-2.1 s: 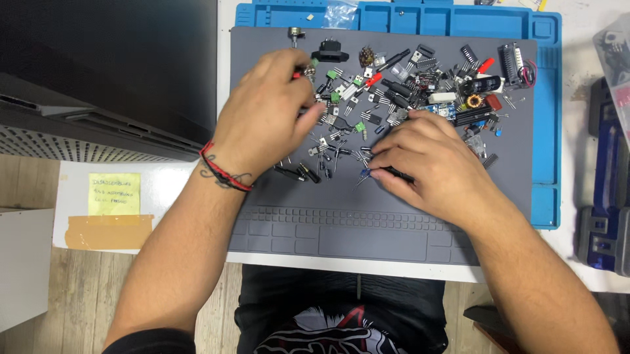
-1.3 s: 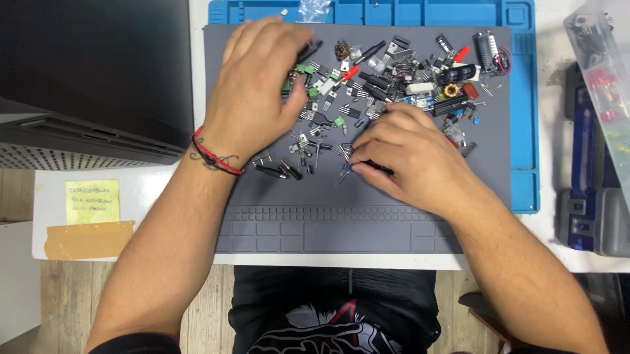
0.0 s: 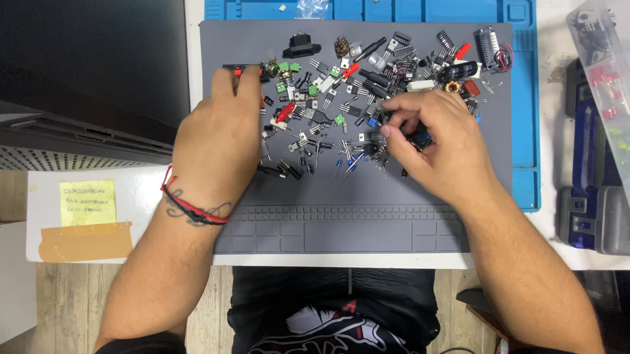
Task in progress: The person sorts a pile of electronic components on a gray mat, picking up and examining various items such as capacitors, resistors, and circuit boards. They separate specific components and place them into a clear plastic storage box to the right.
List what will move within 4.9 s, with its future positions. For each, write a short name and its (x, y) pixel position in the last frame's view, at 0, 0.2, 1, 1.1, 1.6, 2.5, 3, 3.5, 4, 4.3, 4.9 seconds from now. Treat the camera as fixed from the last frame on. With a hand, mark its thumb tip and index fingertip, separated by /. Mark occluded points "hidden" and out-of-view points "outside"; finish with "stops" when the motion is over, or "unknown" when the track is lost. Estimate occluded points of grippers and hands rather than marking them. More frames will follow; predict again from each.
blue LED: hidden hidden hidden hidden (370, 132) (375, 130) outside stops
blue LED: (351, 164) (351, 164) (351, 164) (351, 164) (351, 164) (351, 164) (351, 164) (351, 164) (351, 164) (351, 164) (378, 168)
left hand: (229, 120)/(249, 73) (256, 109)/(272, 66) (206, 137)/(232, 120) (235, 127)/(241, 108) (373, 140)/(373, 125) (368, 139)/(368, 132) (359, 180)/(334, 164) (346, 168)/(330, 166) (363, 158)/(347, 160) (373, 162)/(366, 164) (370, 170)/(364, 171)
right hand: (387, 126)/(385, 109) (387, 126)/(386, 107) (386, 129)/(382, 108) (387, 125)/(381, 101) (378, 135)/(393, 132) (379, 135)/(384, 133) outside outside (534, 215)/(546, 218) (389, 183)/(398, 168) (384, 172)/(388, 168)

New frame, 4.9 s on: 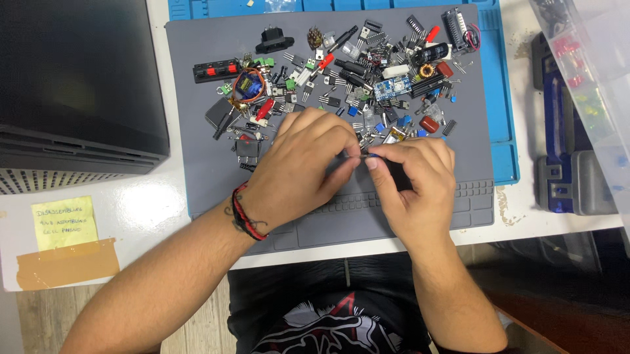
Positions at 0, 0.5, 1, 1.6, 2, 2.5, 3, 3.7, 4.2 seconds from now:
blue LED: (363, 156) (370, 160) (360, 149) (362, 156) (363, 159) (365, 162) (367, 164) outside outside
left hand: (356, 158)/(349, 159) (366, 160)/(374, 154) (366, 161)/(365, 149) (368, 165)/(370, 165) (369, 168)/(370, 169) (369, 169)/(370, 170) (369, 173)/(372, 165) (334, 168)/(322, 152) (333, 155)/(318, 164)
right hand: (369, 158)/(373, 154) (374, 163)/(378, 161) (367, 165)/(379, 161) (377, 171)/(380, 167) (380, 175)/(379, 170) (381, 174)/(379, 171) (386, 170)/(386, 171) outside unknown

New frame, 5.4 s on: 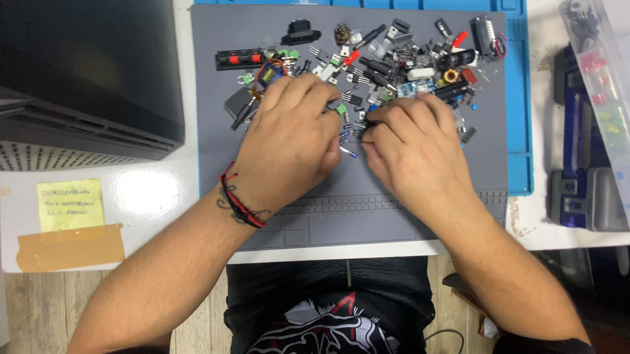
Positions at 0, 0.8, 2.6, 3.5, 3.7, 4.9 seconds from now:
blue LED: hidden (388, 136) hidden (428, 173) (433, 179) hidden
left hand: (333, 136)/(330, 130) (373, 138)/(378, 138) (373, 146)/(379, 144) (360, 167)/(374, 151) (331, 156)/(340, 137) (325, 134)/(342, 138)
right hand: (366, 140)/(369, 138) (374, 136)/(385, 140) outside (404, 172)/(409, 176) (408, 171)/(417, 172) (403, 168)/(410, 177)

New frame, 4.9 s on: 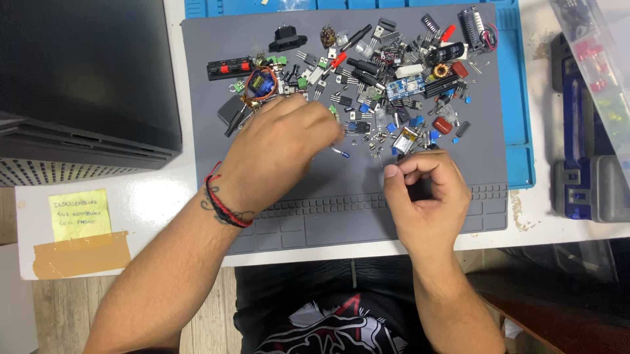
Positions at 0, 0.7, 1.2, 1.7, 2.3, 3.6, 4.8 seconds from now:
blue LED: (345, 154) (345, 154) (345, 154) (338, 149) (329, 143) (352, 106) (352, 103)
left hand: (313, 137)/(329, 140) (341, 135)/(325, 156) (342, 134)/(328, 151) (343, 124)/(335, 128) (319, 101)/(316, 106) (338, 112)/(341, 107) (338, 108)/(342, 101)

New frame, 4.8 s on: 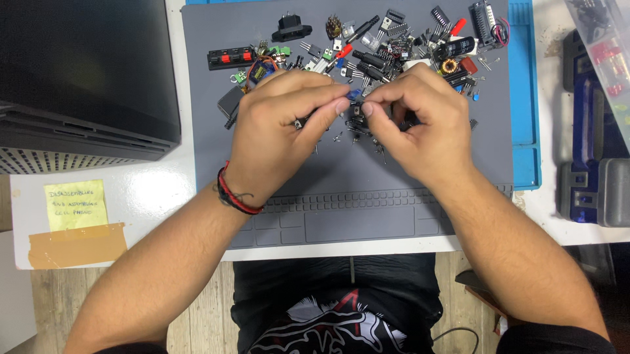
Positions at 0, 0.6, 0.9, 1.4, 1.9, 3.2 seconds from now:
blue LED: (351, 94) (349, 105) (351, 113) (354, 121) (355, 122) (362, 119)
left hand: (344, 102)/(348, 94) (349, 110)/(350, 104) (350, 114)/(352, 113) (348, 118)/(346, 122) (352, 122)/(349, 129) (356, 118)/(357, 120)
right hand: (369, 102)/(370, 106) (364, 103)/(367, 103) (366, 109)/(371, 111) (366, 121)/(369, 116) (366, 124)/(368, 125) (366, 117)/(377, 115)

